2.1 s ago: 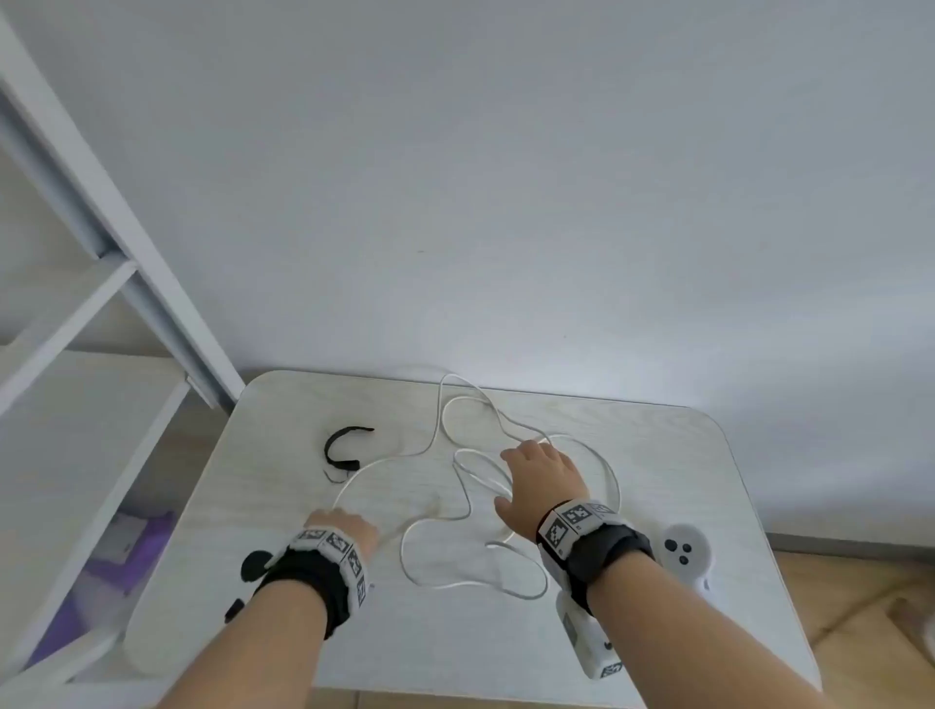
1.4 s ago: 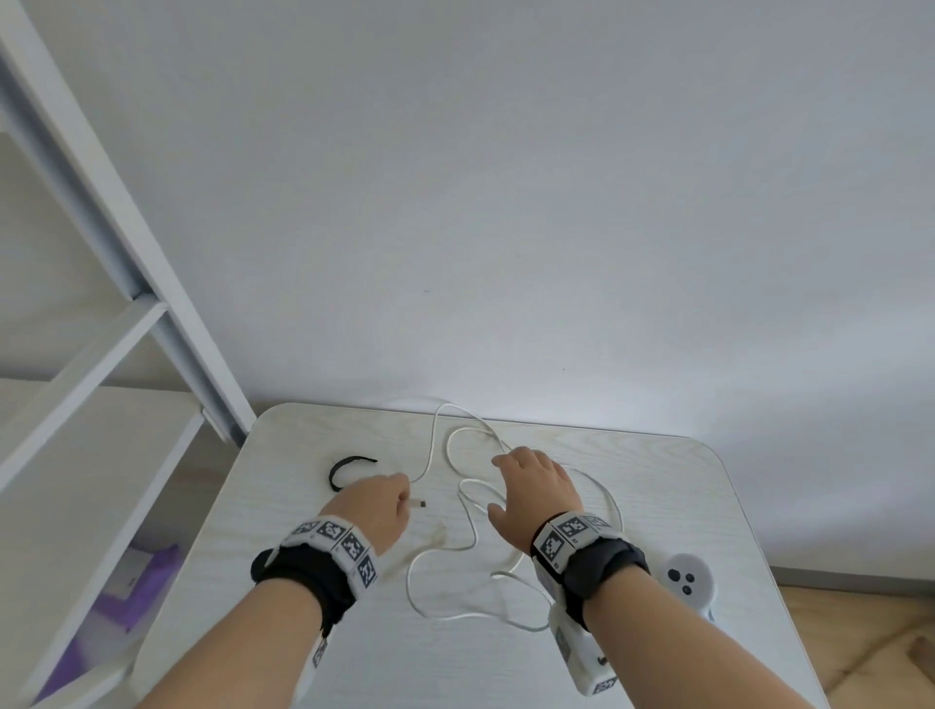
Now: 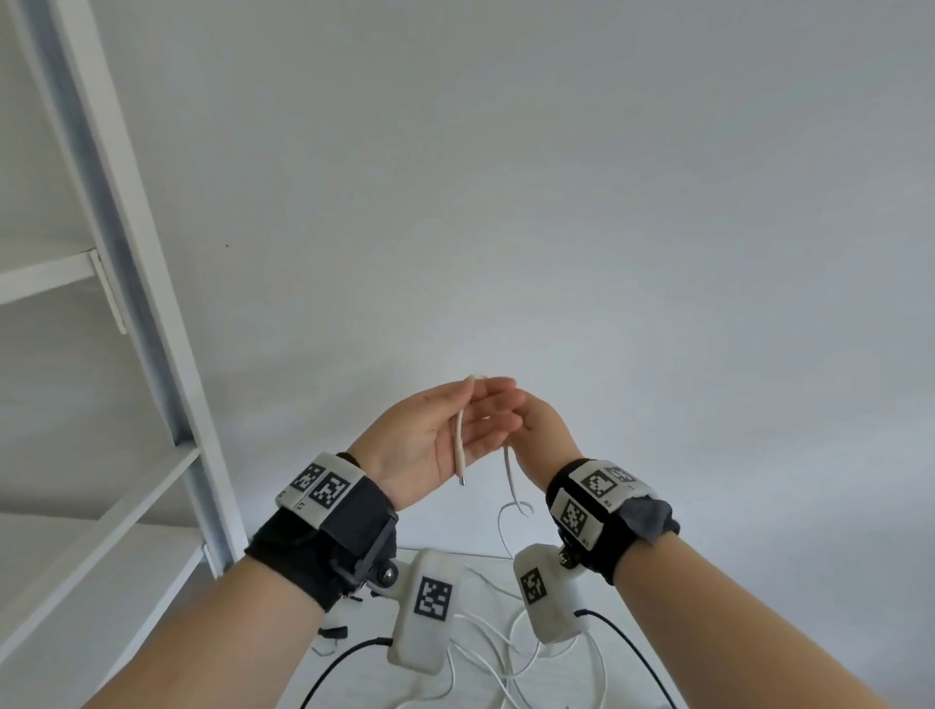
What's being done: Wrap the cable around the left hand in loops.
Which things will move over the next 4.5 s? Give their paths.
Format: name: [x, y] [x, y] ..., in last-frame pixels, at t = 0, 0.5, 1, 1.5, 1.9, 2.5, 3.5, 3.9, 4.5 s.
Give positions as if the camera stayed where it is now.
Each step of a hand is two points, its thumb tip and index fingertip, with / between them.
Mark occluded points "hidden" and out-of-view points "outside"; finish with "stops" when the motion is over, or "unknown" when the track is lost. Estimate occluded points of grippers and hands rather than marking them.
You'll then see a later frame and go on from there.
white cable: [505, 509] [477, 476] [469, 488] [469, 423] [453, 436] [491, 336] [443, 452] [452, 459] [414, 376]
left hand: [475, 379]/[512, 386] [363, 293]/[391, 276] [396, 336]/[418, 325] [458, 413]/[488, 414] [461, 411]/[483, 432] [423, 373]/[441, 384] [467, 415]/[490, 432] [482, 432]/[496, 461] [373, 351]/[390, 354]
right hand: [490, 407]/[476, 417] [494, 507]/[479, 521] [507, 495]/[512, 508] [495, 403]/[493, 413] [491, 385]/[492, 394] [570, 407]/[551, 417] [453, 466]/[488, 459] [463, 452]/[506, 418] [542, 485]/[533, 509]

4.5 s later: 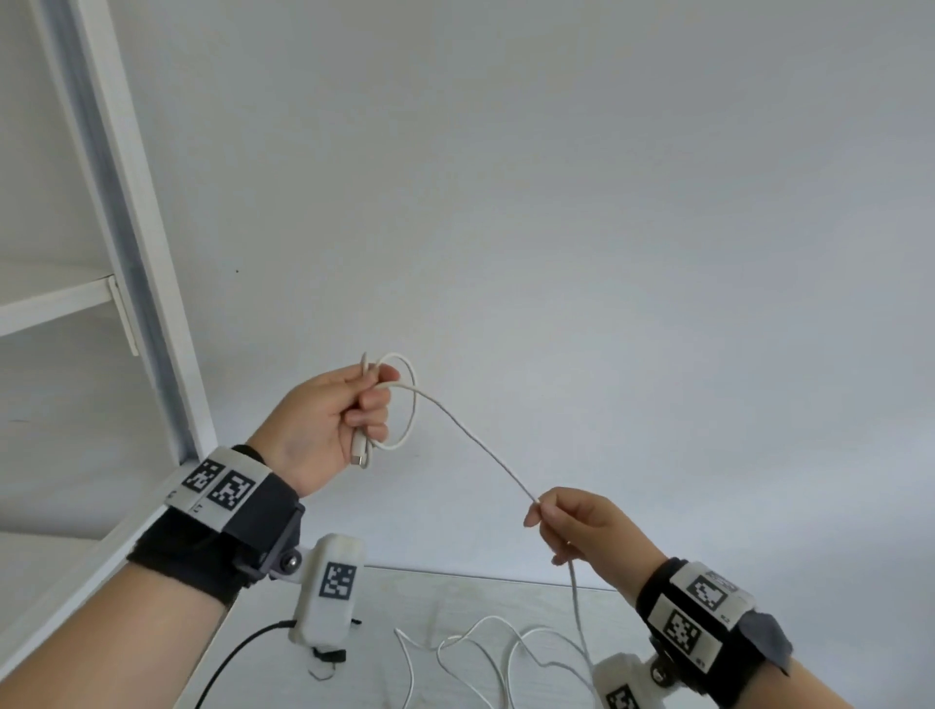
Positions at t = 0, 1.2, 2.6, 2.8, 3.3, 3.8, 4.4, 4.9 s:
white cable: [416, 398] [397, 421] [474, 492] [483, 498] [404, 403] [337, 372] [380, 467] [431, 461]
left hand: [377, 374]/[394, 377] [354, 363]/[376, 376] [442, 438]/[463, 477] [450, 435]/[454, 474] [328, 332]/[336, 358] [257, 308]/[275, 334] [389, 389]/[399, 413] [442, 405]/[457, 438]
right hand: [540, 504]/[531, 529] [472, 572]/[463, 600] [495, 410]/[491, 426] [492, 414]/[490, 435] [515, 556]/[516, 584] [549, 584]/[550, 606] [489, 493]/[480, 512] [461, 380]/[451, 396]

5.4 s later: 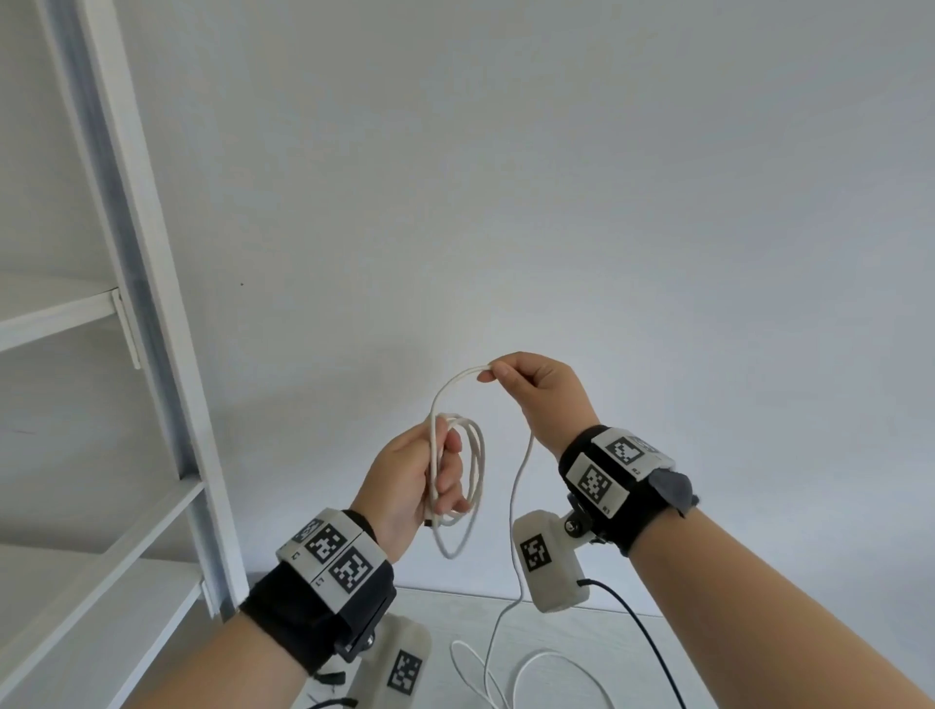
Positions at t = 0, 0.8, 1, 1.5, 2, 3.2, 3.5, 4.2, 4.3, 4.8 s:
white cable: [470, 475] [473, 465] [451, 428] [392, 342] [392, 417] [472, 482] [471, 485] [390, 404] [394, 412] [414, 468]
left hand: [444, 416]/[456, 450] [426, 398]/[429, 447] [391, 359]/[399, 406] [321, 270]/[342, 313] [371, 351]/[371, 375] [456, 423]/[461, 460] [457, 415]/[453, 451] [351, 344]/[359, 374] [364, 355]/[367, 383] [439, 417]/[446, 440]
right hand: [495, 364]/[480, 380] [537, 367]/[521, 388] [507, 426]/[502, 452] [530, 478]/[538, 489] [504, 521]/[507, 529] [472, 419]/[478, 426] [476, 444]/[498, 443] [546, 540]/[534, 563] [550, 518]/[532, 538] [469, 574]/[462, 589]

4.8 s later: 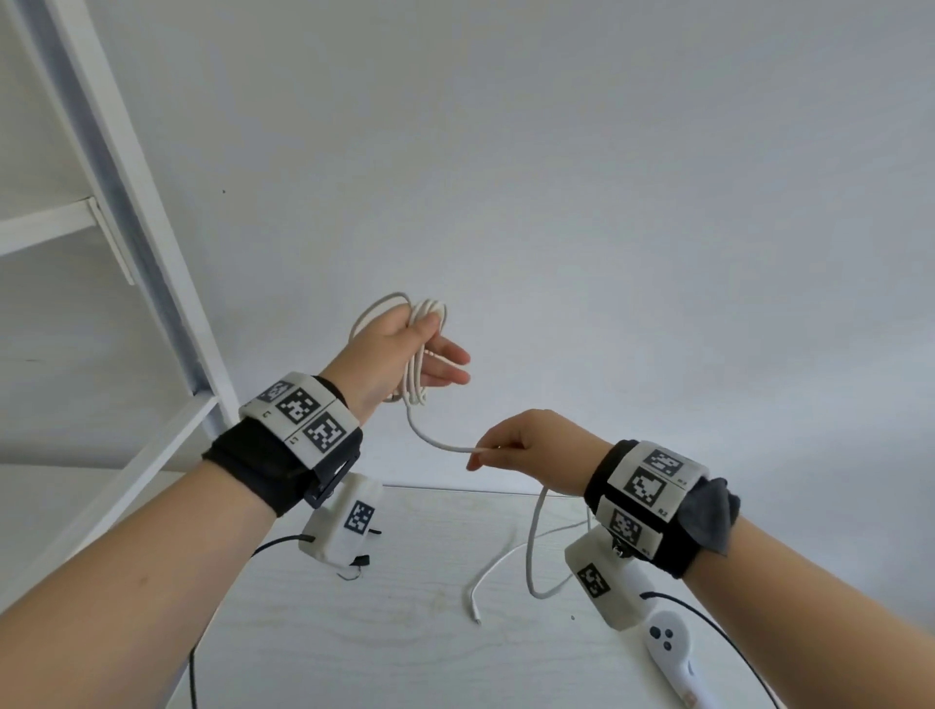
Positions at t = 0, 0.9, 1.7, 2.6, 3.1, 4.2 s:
white cable: [418, 358] [473, 406] [428, 348] [441, 339] [442, 333] [434, 347]
left hand: [439, 307]/[447, 329] [470, 355]/[471, 391] [392, 281]/[398, 316] [393, 269]/[400, 306] [383, 257]/[390, 295] [438, 330]/[426, 354]
right hand: [475, 451]/[469, 466] [487, 363]/[488, 391] [632, 441]/[579, 388] [486, 431]/[496, 384] [474, 433]/[478, 403] [435, 410]/[439, 424]

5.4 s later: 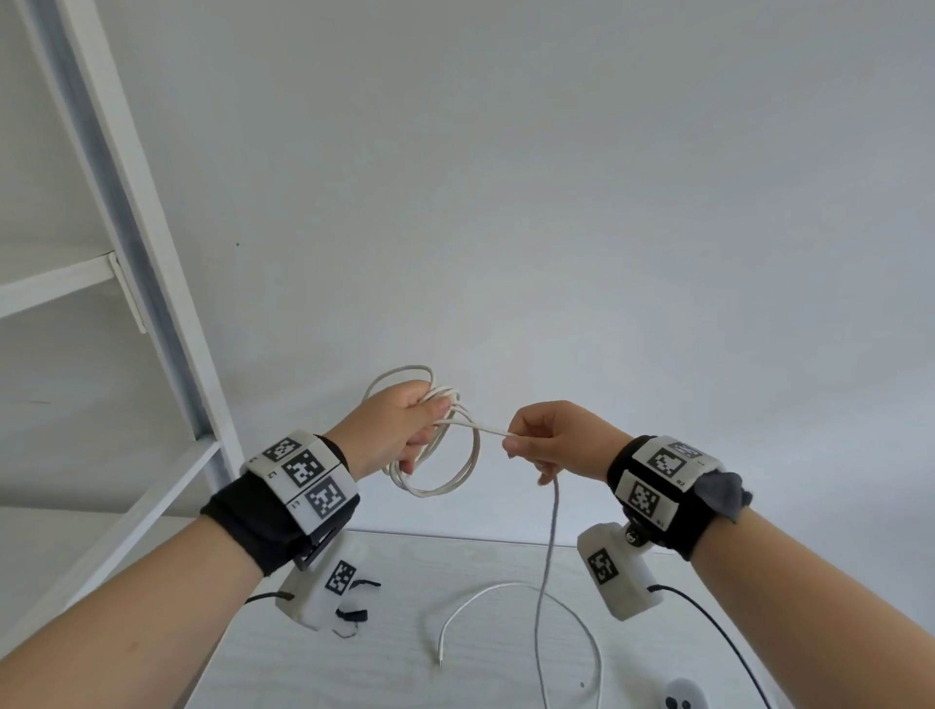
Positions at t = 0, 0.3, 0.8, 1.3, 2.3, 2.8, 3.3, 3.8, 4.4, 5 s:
white cable: [446, 434] [456, 474] [417, 422] [398, 442] [445, 477] [437, 480] [441, 494] [407, 481] [389, 444] [430, 455]
left hand: [449, 398]/[434, 417] [465, 425]/[456, 461] [392, 358]/[382, 389] [382, 400]/[380, 410] [470, 456]/[469, 472] [451, 454]/[445, 477] [471, 492]/[440, 500] [403, 429]/[384, 457] [418, 415]/[414, 420] [463, 453]/[454, 446]
right hand: [500, 445]/[514, 456] [506, 424]/[521, 440] [549, 441]/[566, 462] [540, 476]/[529, 495] [464, 475]/[468, 506] [475, 505]/[493, 492] [533, 470]/[535, 478] [590, 422]/[599, 441] [509, 494]/[516, 514] [451, 510]/[461, 528]

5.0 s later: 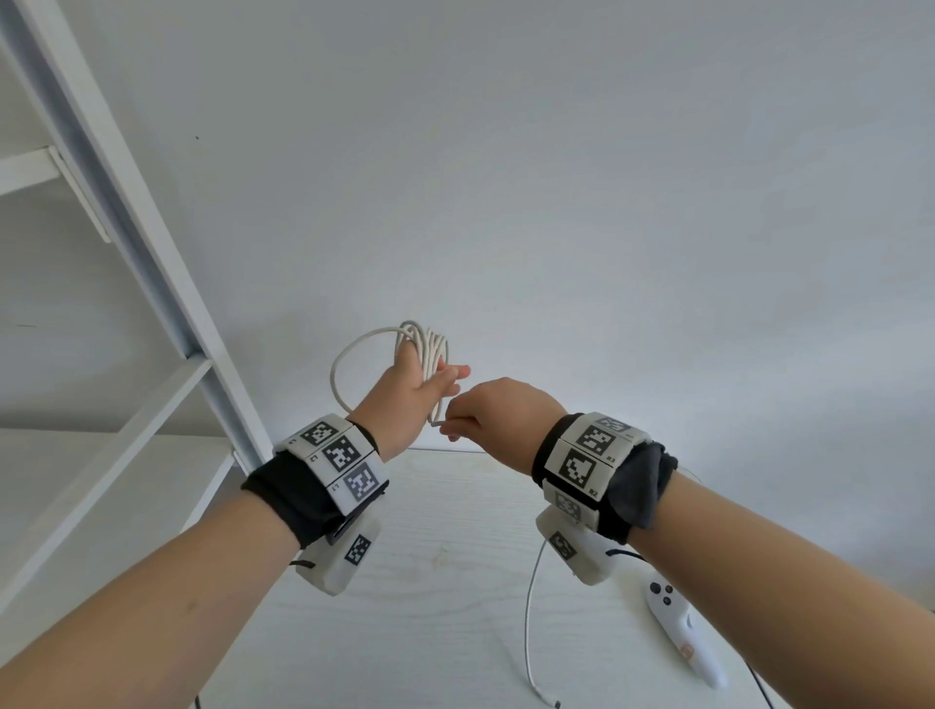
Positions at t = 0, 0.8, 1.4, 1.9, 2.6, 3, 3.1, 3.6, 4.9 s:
white cable: [421, 363] [440, 397] [409, 403] [425, 396] [365, 345] [415, 375] [428, 387] [459, 425] [412, 386]
left hand: [454, 360]/[446, 354] [456, 378]/[439, 401] [422, 357]/[415, 395] [406, 324]/[381, 371] [367, 303]/[378, 314] [439, 352]/[443, 369] [448, 363]/[451, 387] [452, 357]/[467, 420] [418, 345]/[416, 368]
right hand: [443, 416]/[454, 434] [459, 412]/[488, 401] [542, 372]/[551, 396] [530, 352]/[557, 379] [502, 454]/[504, 485] [452, 410]/[463, 444] [449, 400]/[465, 432] [456, 375]/[472, 398] [470, 462]/[455, 452]

